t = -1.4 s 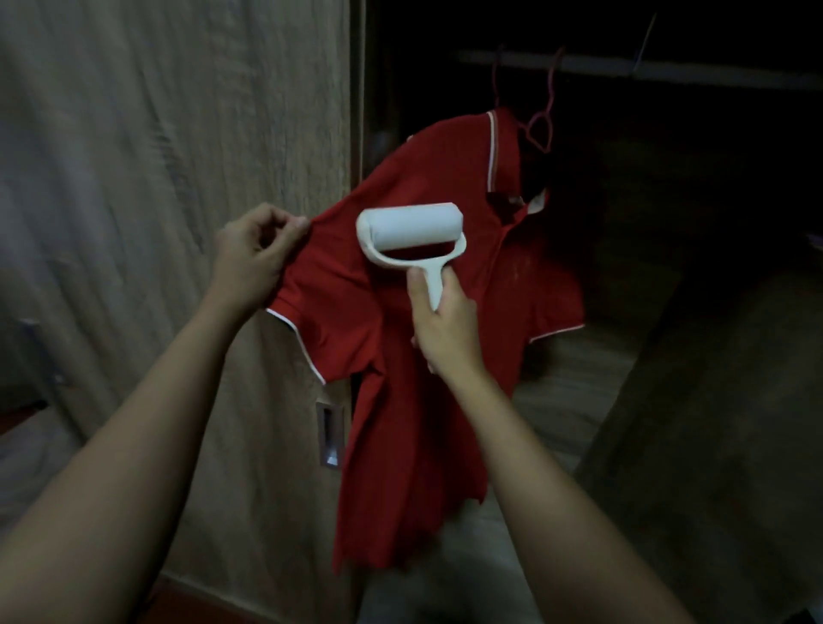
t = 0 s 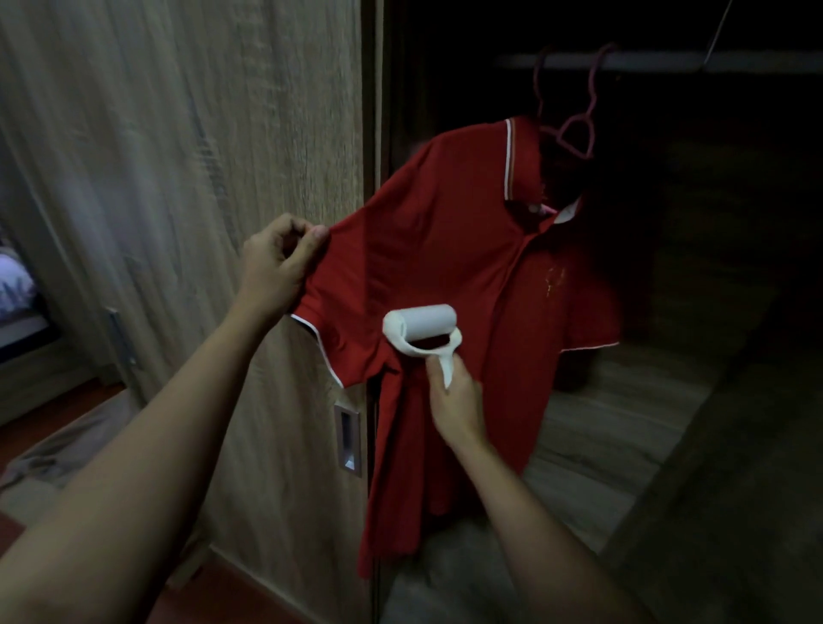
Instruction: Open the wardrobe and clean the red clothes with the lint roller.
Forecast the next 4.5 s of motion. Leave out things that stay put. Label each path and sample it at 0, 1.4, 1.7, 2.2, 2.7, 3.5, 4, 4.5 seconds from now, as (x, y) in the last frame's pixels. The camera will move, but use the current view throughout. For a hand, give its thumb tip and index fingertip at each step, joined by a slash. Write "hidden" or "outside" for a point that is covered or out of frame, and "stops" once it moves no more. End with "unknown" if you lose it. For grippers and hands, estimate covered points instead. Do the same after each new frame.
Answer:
white lint roller: (424, 335) (452, 286) (433, 482) (500, 246) (475, 375) (515, 296) (484, 355) (482, 292)
right hand: (432, 358)/(431, 371) (464, 311)/(459, 321) (440, 462)/(441, 476) (506, 266)/(496, 285) (483, 368)/(492, 380) (526, 294)/(525, 305) (481, 354)/(489, 360) (497, 303)/(495, 322)

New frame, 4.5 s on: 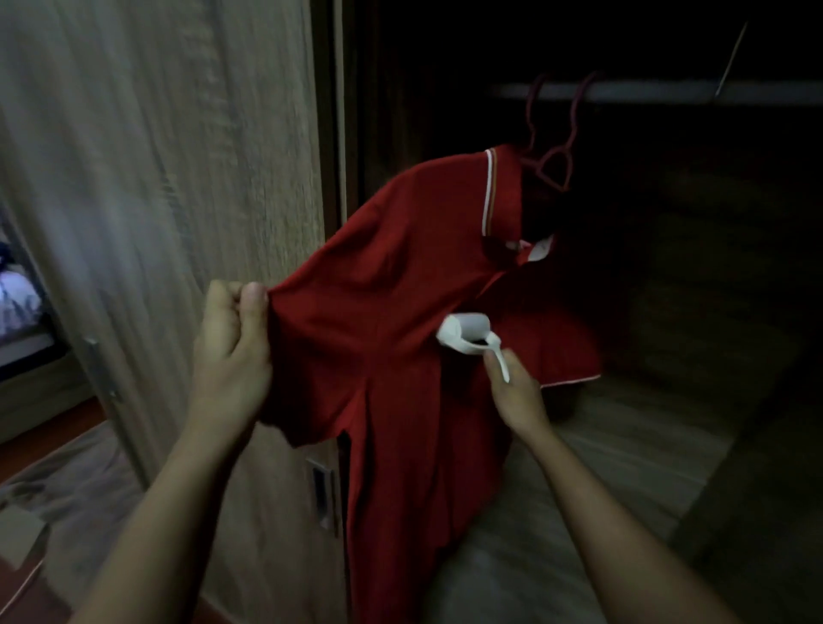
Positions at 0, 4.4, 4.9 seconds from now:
white lint roller: (471, 337) (419, 528) (383, 456)
right hand: (486, 350)/(484, 370) (426, 525)/(431, 514) (397, 488)/(404, 494)

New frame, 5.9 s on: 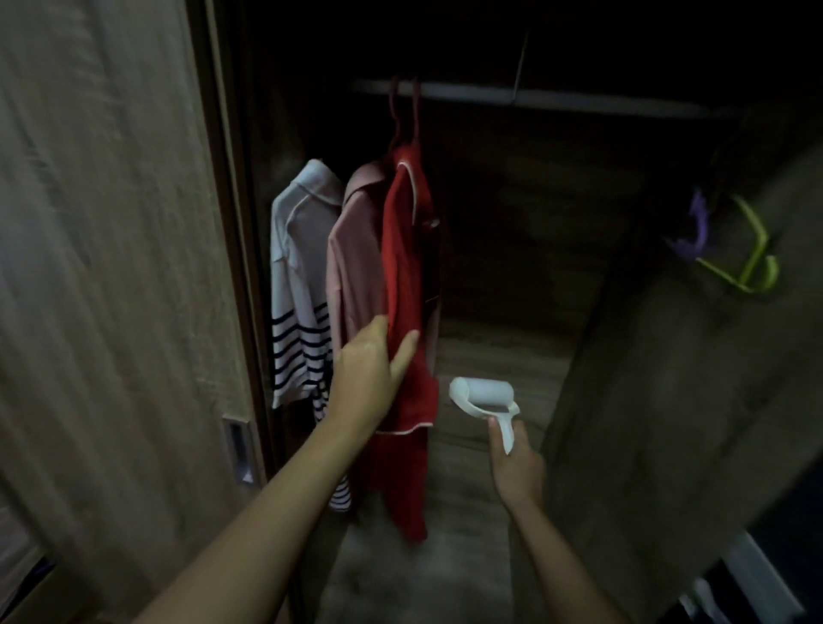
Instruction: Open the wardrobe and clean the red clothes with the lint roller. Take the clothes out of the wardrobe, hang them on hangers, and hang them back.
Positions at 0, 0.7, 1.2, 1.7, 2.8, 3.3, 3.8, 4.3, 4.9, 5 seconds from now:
white lint roller: (487, 403) outside hidden hidden hidden hidden hidden hidden hidden hidden
red polo shirt with white trim: (405, 341) (407, 210) stops
left hand: (410, 333)/(390, 334) outside unknown
right hand: (495, 419)/(500, 418) outside unknown

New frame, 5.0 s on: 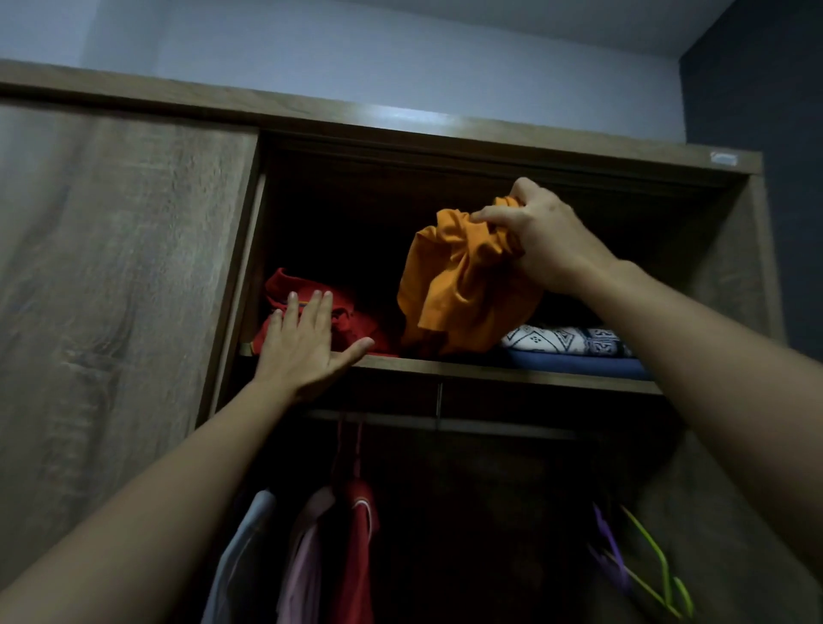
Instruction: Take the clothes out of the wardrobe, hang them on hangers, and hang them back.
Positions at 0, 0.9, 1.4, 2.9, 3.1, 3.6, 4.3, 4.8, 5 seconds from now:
orange T-shirt: (463, 280) (615, 373) (541, 600) outside outside outside outside outside outside
left hand: (368, 340)/(323, 291) (496, 306)/(500, 300) (524, 421)/(516, 410) outside outside outside outside outside (595, 536)/(575, 525)
right hand: (494, 242)/(470, 204) (685, 312)/(649, 273) (720, 554)/(630, 476) (613, 586)/(594, 597) outside outside outside outside outside

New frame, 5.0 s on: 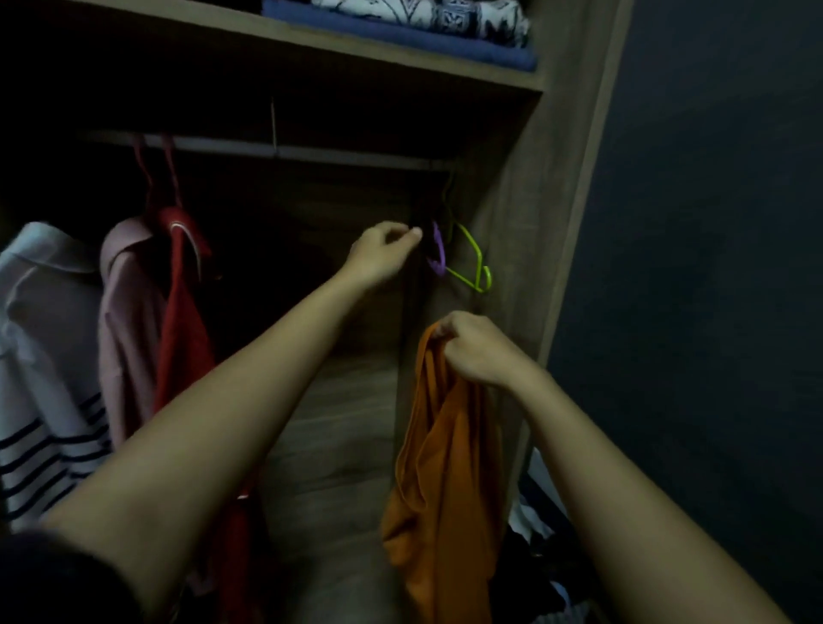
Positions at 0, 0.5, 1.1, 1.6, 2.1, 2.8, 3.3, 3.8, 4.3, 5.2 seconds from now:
red polo shirt with white trim: (190, 354) (190, 354) (190, 354) (190, 354) (190, 354) (190, 354) (190, 354) (190, 354) (190, 354) (222, 391)
red plastic hanger: (177, 193) (177, 193) (177, 193) (177, 193) (177, 193) (177, 193) (177, 193) (177, 193) (177, 193) (216, 200)
orange T-shirt: (446, 476) (460, 459) (390, 495) (334, 490) (271, 623) (341, 610) outside outside (229, 590) (351, 376)
purple plastic hanger: (437, 250) (388, 259) (309, 275) (203, 440) (236, 406) (335, 422) (291, 430) (283, 400) (340, 308) (339, 205)
left hand: (418, 231)/(407, 231) (440, 210)/(426, 211) (249, 358)/(257, 361) (71, 506)/(89, 499) (113, 457)/(120, 436) (157, 611)/(156, 623) (151, 486)/(138, 428) (86, 473)/(84, 492) (245, 403)/(223, 409) (229, 258)/(207, 214)
right hand: (452, 348)/(427, 347) (481, 337)/(457, 332) (427, 349)/(398, 322) (376, 340)/(360, 292) (219, 365)/(291, 368) (321, 401)/(361, 387) (358, 414)/(364, 419) (388, 418)/(382, 426) (296, 310)/(301, 323) (330, 241)/(332, 205)

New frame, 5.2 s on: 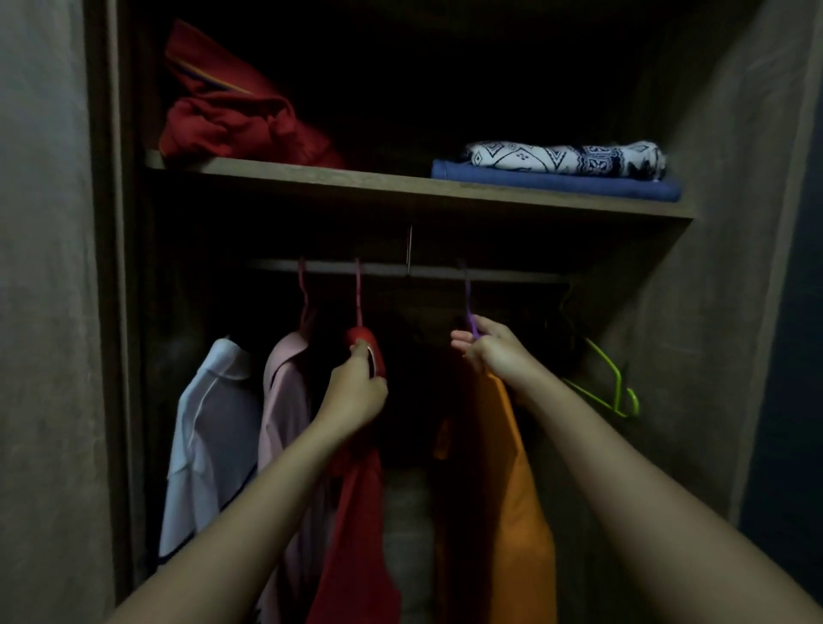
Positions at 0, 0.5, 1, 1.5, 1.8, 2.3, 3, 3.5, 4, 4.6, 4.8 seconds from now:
red polo shirt with white trim: (358, 515) (364, 469) (373, 350) stops
orange T-shirt: (499, 515) (447, 469) (471, 344) stops
purple plastic hanger: (472, 322) (433, 307) hidden hidden hidden hidden hidden hidden hidden hidden hidden
red shirt with yellow-striped collar: (238, 113) (238, 113) (238, 113) (316, 119) (319, 121) (304, 129) (322, 142) (321, 102) (302, 102) (423, 470) outside
left hand: (376, 374)/(357, 331) (373, 378)/(362, 338) (341, 83)/(328, 45) (318, 133)/(294, 69) (313, 117)/(284, 36) (313, 65)/(250, 54) (332, 105)/(255, 24) (327, 135)/(335, 16) (296, 117)/(314, 17) (404, 465)/(415, 362) outside/(489, 498)
right hand: (467, 358)/(464, 321) (423, 329)/(418, 338) (407, 206)/(423, 166) (397, 192)/(418, 171) (396, 177)/(404, 139) (409, 190)/(424, 185) (411, 193)/(425, 180) (408, 197)/(421, 180) (419, 188)/(435, 128) (486, 432)/(469, 373) (550, 586)/(520, 513)

